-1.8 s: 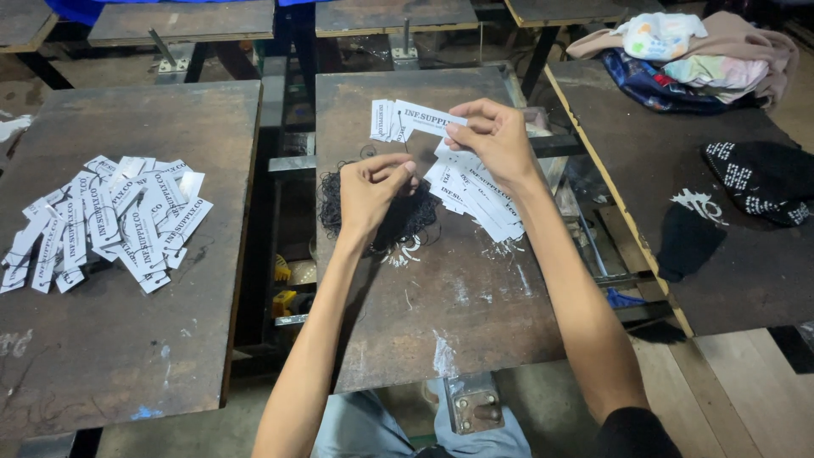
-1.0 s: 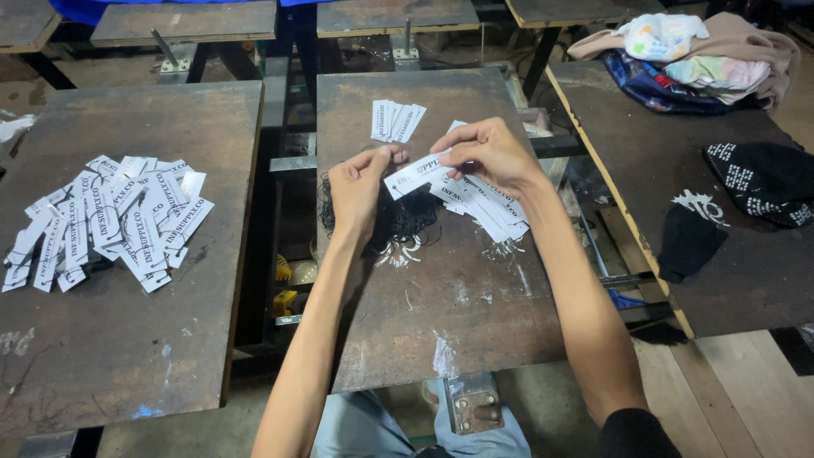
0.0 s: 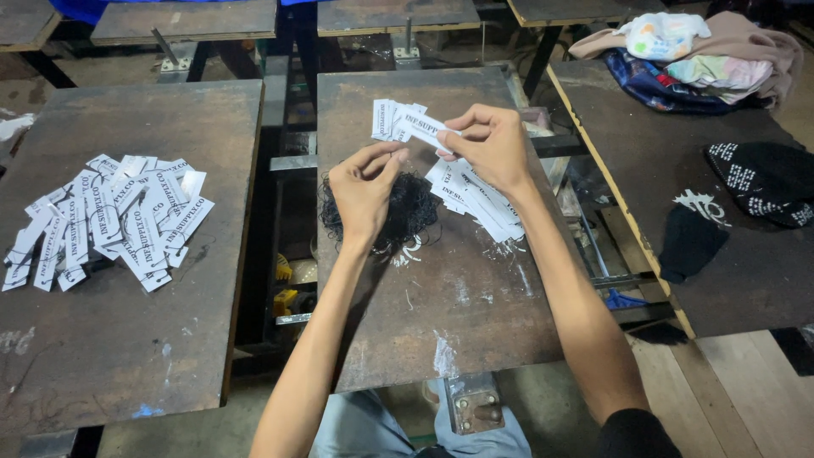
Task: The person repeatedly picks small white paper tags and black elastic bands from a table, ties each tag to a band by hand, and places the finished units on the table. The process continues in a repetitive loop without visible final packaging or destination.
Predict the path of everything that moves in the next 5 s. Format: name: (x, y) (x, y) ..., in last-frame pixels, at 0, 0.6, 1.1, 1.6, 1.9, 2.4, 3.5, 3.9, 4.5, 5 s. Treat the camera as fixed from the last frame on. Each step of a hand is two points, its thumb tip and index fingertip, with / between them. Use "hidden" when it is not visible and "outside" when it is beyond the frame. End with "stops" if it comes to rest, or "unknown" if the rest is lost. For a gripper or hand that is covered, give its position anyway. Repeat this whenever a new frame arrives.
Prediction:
white printed paper tag: (427, 130) (429, 117) (431, 123) (432, 187) (439, 190) (438, 153) (424, 206) (435, 192) (409, 145) (282, 124)
black elastic band: (403, 136) (401, 130) (408, 143) (416, 187) (420, 190) (426, 159) (418, 202) (424, 185) (396, 149) hidden
left hand: (410, 153)/(402, 139) (399, 158)/(373, 142) (423, 161)/(428, 160) (420, 173)/(418, 158) (411, 170)/(415, 166) (421, 173)/(423, 171) (421, 180)/(426, 173) (412, 172)/(416, 170) (428, 167)/(433, 166) (297, 133)/(304, 134)
right hand: (443, 136)/(442, 126) (441, 125)/(449, 113) (446, 122)/(447, 114) (441, 162)/(437, 155) (450, 174)/(442, 171) (458, 143)/(451, 134) (439, 185)/(435, 175) (442, 184)/(434, 177) (425, 148)/(432, 134) (442, 133)/(446, 124)

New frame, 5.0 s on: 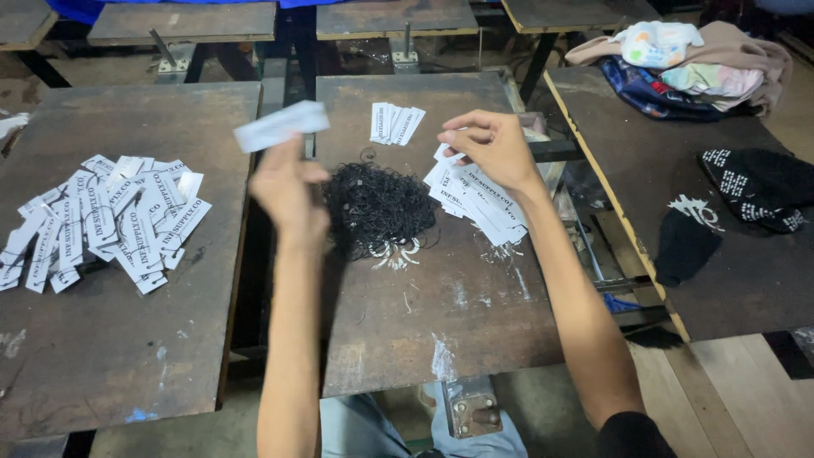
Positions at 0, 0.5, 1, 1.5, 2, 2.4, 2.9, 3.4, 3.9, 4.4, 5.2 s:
white printed paper tag: hidden hidden hidden hidden hidden hidden hidden hidden (472, 162) (445, 158) (442, 161)
black elastic band: hidden hidden hidden (422, 164) (426, 159) (417, 177) (411, 174) (411, 175) (410, 176) (399, 167) (406, 166)
left hand: (296, 135)/(303, 136) (206, 151)/(214, 157) (366, 148)/(374, 146) (423, 184)/(423, 174) (417, 175)/(423, 176) (413, 171)/(413, 164) (407, 171)/(408, 158) (405, 173)/(406, 162) (404, 171)/(404, 163) (395, 165)/(396, 157) (394, 169)/(387, 155)
right hand: (441, 137)/(444, 127) (428, 183)/(421, 173) (415, 203)/(415, 200) (422, 141)/(423, 141) (439, 132)/(440, 130) (424, 195)/(418, 195) (469, 189)/(471, 172) (475, 191)/(476, 172) (465, 178)/(470, 156) (428, 168)/(435, 143) (430, 172)/(432, 147)

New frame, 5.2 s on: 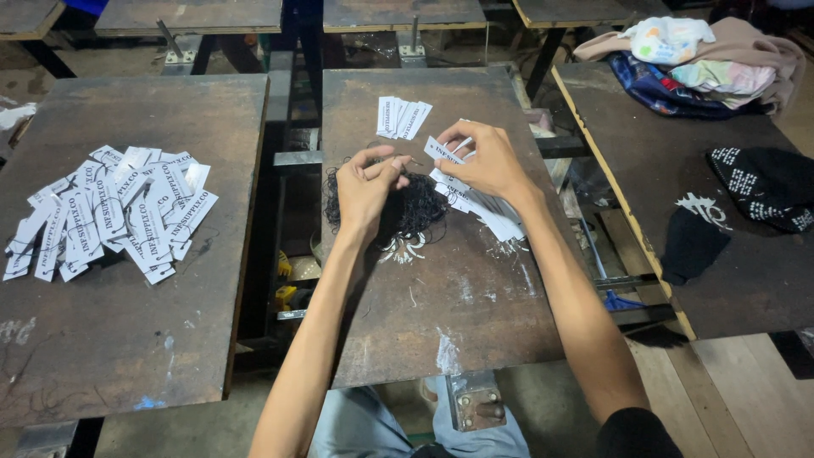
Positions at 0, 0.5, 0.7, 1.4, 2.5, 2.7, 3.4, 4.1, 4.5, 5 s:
white printed paper tag: (449, 156) (443, 160) (444, 160) (438, 162) (431, 163) (430, 164) (429, 170) (435, 168) (415, 167) (429, 143)
black elastic band: (412, 160) (409, 162) (409, 161) (408, 154) (407, 156) (407, 156) (405, 160) (411, 164) (400, 154) (385, 140)
left hand: (400, 163)/(393, 149) (404, 167)/(404, 158) (403, 164)/(405, 158) (397, 159)/(398, 153) (403, 163)/(406, 159) (403, 163)/(406, 159) (404, 164)/(408, 159) (413, 170)/(408, 165) (390, 154)/(391, 153) (367, 136)/(374, 129)
right hand: (437, 167)/(439, 142) (435, 169)/(432, 142) (434, 167)/(431, 141) (421, 168)/(415, 140) (415, 168)/(414, 143) (414, 170)/(412, 146) (415, 175)/(413, 151) (416, 180)/(410, 154) (433, 175)/(426, 152) (452, 145)/(447, 131)

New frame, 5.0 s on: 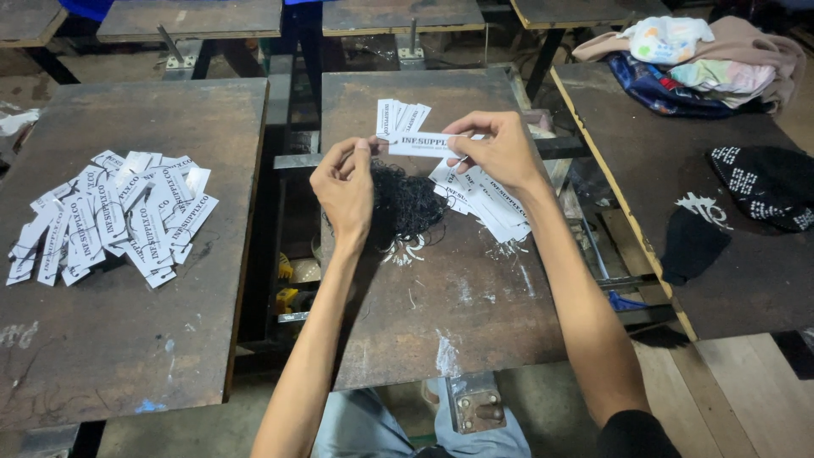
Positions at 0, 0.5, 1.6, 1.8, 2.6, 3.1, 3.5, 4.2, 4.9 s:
white printed paper tag: (427, 145) (448, 127) (429, 146) (423, 183) (431, 142) (429, 127) (423, 190) (411, 141) (400, 141)
black elastic band: (383, 142) (396, 135) (406, 156) (398, 183) (400, 143) (413, 142) (408, 187) (399, 142) (385, 143)
left hand: (365, 138)/(372, 132) (363, 139)/(374, 136) (407, 172)/(411, 161) (396, 165)/(399, 149) (402, 158)/(399, 144) (420, 173)/(413, 161) (407, 161)/(403, 152) (413, 161)/(411, 152) (406, 156)/(401, 154)
right hand: (450, 146)/(445, 133) (463, 134)/(457, 120) (449, 140)/(444, 129) (439, 165)/(434, 156) (443, 144)/(439, 132) (442, 125)/(443, 116) (441, 172)/(432, 162) (433, 144)/(430, 133) (417, 142)/(421, 132)

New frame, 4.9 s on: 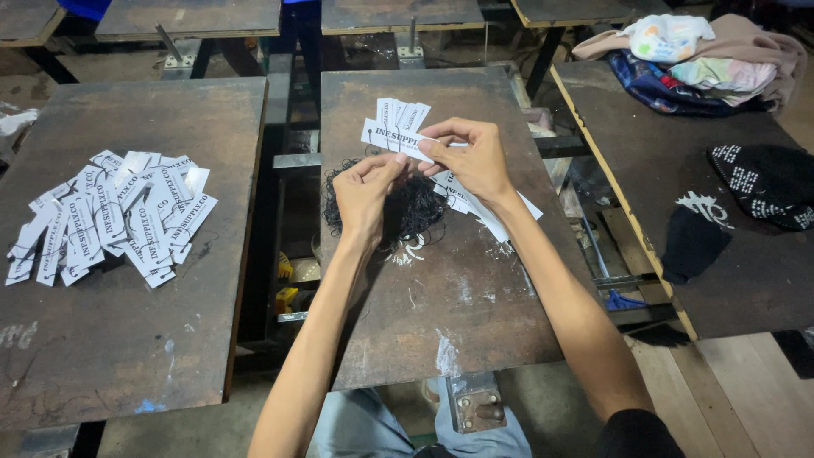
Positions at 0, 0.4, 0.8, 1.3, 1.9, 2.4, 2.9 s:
white printed paper tag: (399, 140) (388, 137) (357, 129) (242, 123) hidden hidden hidden
black elastic band: (384, 142) (375, 140) (346, 134) hidden hidden hidden hidden
left hand: (405, 155)/(400, 153) (395, 152)/(394, 150) (366, 145)/(366, 144) (254, 130)/(257, 136) (222, 155)/(236, 159) (361, 101)/(360, 91) (414, 148)/(418, 143)
right hand: (416, 141)/(420, 132) (423, 134)/(425, 121) (450, 116)/(449, 115) (450, 119)/(451, 120) (452, 117)/(452, 118) (434, 179)/(428, 170) (435, 172)/(434, 169)

